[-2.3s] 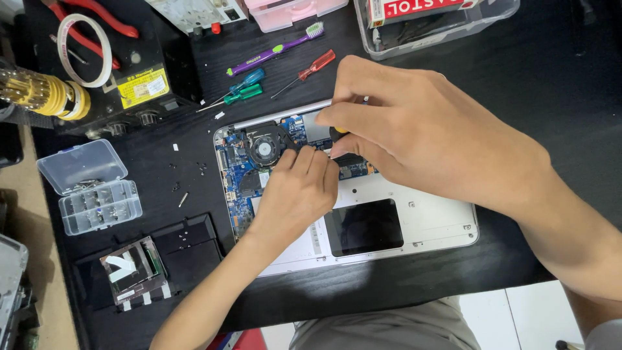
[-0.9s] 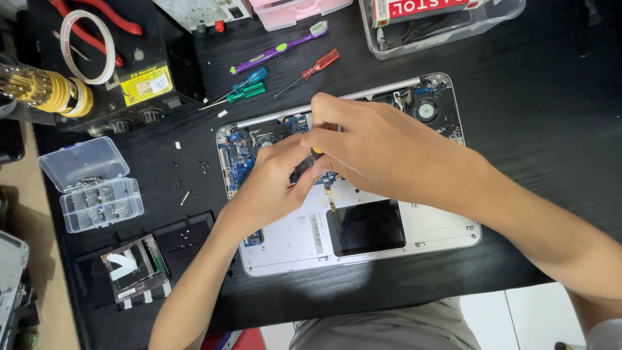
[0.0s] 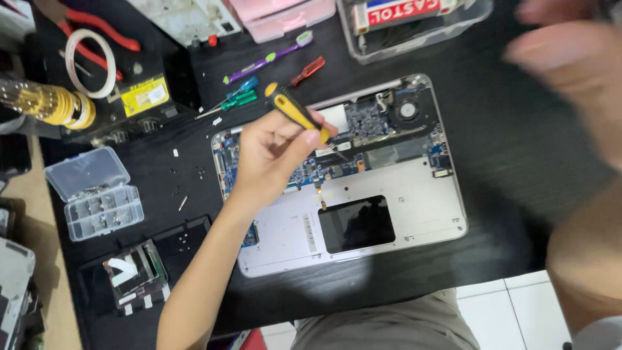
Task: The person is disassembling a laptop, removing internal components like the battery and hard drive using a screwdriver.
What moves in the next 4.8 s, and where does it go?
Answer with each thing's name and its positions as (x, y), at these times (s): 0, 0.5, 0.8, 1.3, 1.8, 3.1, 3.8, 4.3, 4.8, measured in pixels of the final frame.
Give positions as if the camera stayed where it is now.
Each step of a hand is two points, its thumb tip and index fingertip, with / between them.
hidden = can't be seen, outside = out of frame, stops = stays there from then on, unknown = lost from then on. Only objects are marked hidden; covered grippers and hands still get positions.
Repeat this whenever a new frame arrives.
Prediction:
yellow and black screwdriver: (300, 116) (488, 100) (505, 98) (495, 80) (373, 69) (343, 132) (347, 135) (354, 138) (354, 140)
left hand: (317, 133)/(323, 120) (496, 125)/(493, 117) (507, 122)/(501, 119) (501, 104)/(501, 96) (397, 98)/(395, 77) (350, 152)/(348, 151) (354, 156)/(354, 148) (361, 159)/(356, 144) (360, 158)/(361, 139)
right hand: (532, 60)/(517, 21) (513, 151)/(514, 137) (488, 151)/(493, 142) (490, 144)/(493, 141) (531, 126)/(531, 137) (345, 142)/(339, 136) (348, 144)/(350, 142) (349, 148)/(352, 141) (356, 141)/(334, 122)

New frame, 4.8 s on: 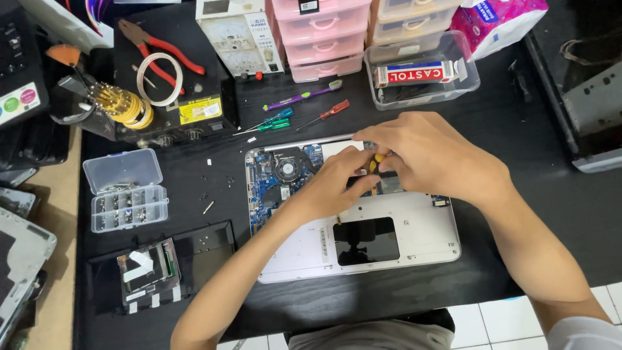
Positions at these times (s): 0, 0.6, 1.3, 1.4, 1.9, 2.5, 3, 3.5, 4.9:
left hand: (377, 178)/(378, 164) (383, 175)/(366, 171) (377, 176)/(373, 175) (375, 175)/(373, 174) (380, 176)/(370, 169) (380, 172)/(378, 160) (380, 172)/(377, 170) (385, 177)/(365, 176) (382, 179)/(377, 165)
right hand: (379, 162)/(363, 146) (363, 176)/(354, 166) (372, 162)/(355, 142) (372, 162)/(353, 142) (380, 159)/(349, 139) (383, 149)/(351, 134) (382, 149)/(351, 133) (371, 170)/(360, 130) (385, 161)/(351, 148)

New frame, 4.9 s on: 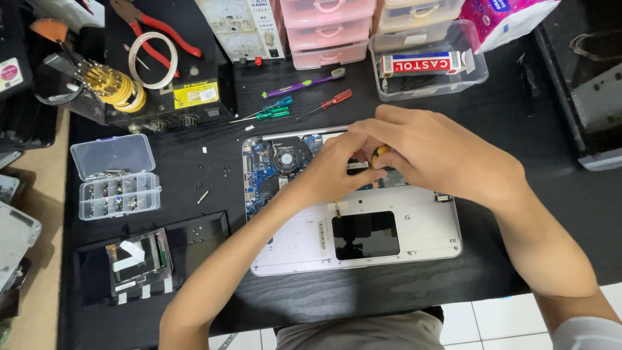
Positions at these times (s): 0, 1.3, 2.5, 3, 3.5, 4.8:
right hand: (388, 152)/(353, 137) (390, 160)/(348, 134) (372, 153)/(354, 133) (386, 155)/(359, 140) (394, 152)/(355, 141) (375, 154)/(362, 149)

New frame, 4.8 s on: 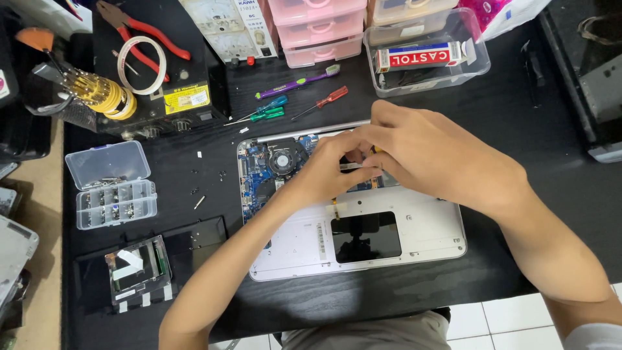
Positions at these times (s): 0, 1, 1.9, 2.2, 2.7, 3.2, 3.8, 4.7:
yellow and black screwdriver: (375, 153) (422, 113) (454, 99) (453, 98) (471, 89) (498, 76) (440, 111) (335, 98)
left hand: (379, 171)/(374, 161) (368, 156)/(382, 136) (176, 141)/(174, 140) (241, 177)/(242, 176) (473, 168)/(475, 176) (453, 163)/(472, 175) (406, 163)/(395, 94) (345, 115)/(348, 92)
right hand: (373, 153)/(359, 149) (429, 109)/(422, 80) (462, 102)/(453, 54) (463, 100)/(461, 58) unknown

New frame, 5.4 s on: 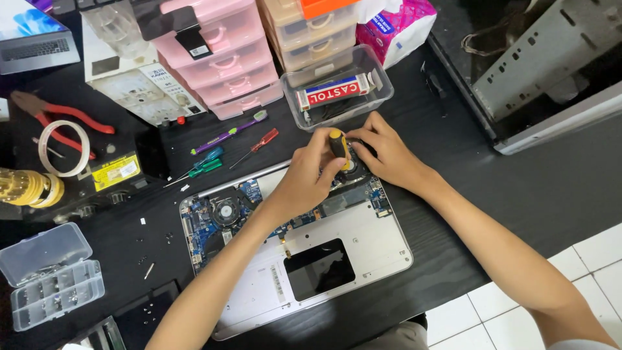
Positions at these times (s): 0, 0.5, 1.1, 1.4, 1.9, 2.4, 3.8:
yellow and black screwdriver: (340, 150) (312, 151) (266, 208) (253, 225) (263, 224) (275, 236) (248, 178)
left hand: (344, 157)/(345, 136) (305, 168)/(314, 141) (264, 211)/(268, 203) (250, 223)/(257, 218) (260, 217)/(261, 222) (269, 209)/(264, 217) (264, 183)/(259, 172)
right hand: (353, 144)/(345, 135) (358, 140)/(351, 133) (352, 187)/(347, 145) (335, 196)/(335, 189) (326, 197)/(326, 193) (322, 196)/(322, 194) (324, 197)/(313, 201)

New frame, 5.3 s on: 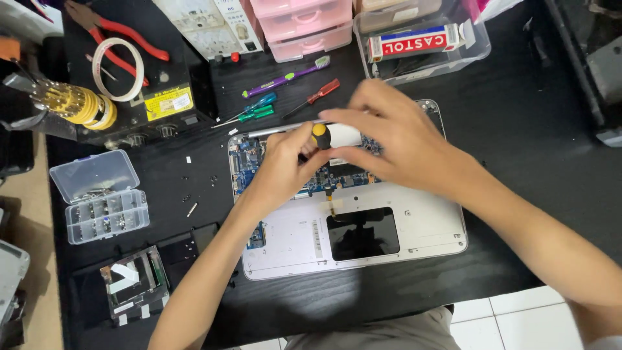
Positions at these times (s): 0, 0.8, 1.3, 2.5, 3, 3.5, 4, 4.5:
left hand: (333, 153)/(315, 152) (330, 146)/(338, 135) (336, 148)/(333, 147) (340, 152)/(325, 153) (332, 154)/(335, 137) (335, 164)/(337, 138) (341, 164)/(344, 121) (329, 158)/(337, 150)
right hand: (331, 152)/(321, 114) (308, 141)/(309, 131) (320, 138)/(311, 135) (320, 127)/(308, 131) (343, 127)/(305, 140) (325, 129)/(304, 131) (323, 136)/(306, 145) (332, 135)/(300, 141)

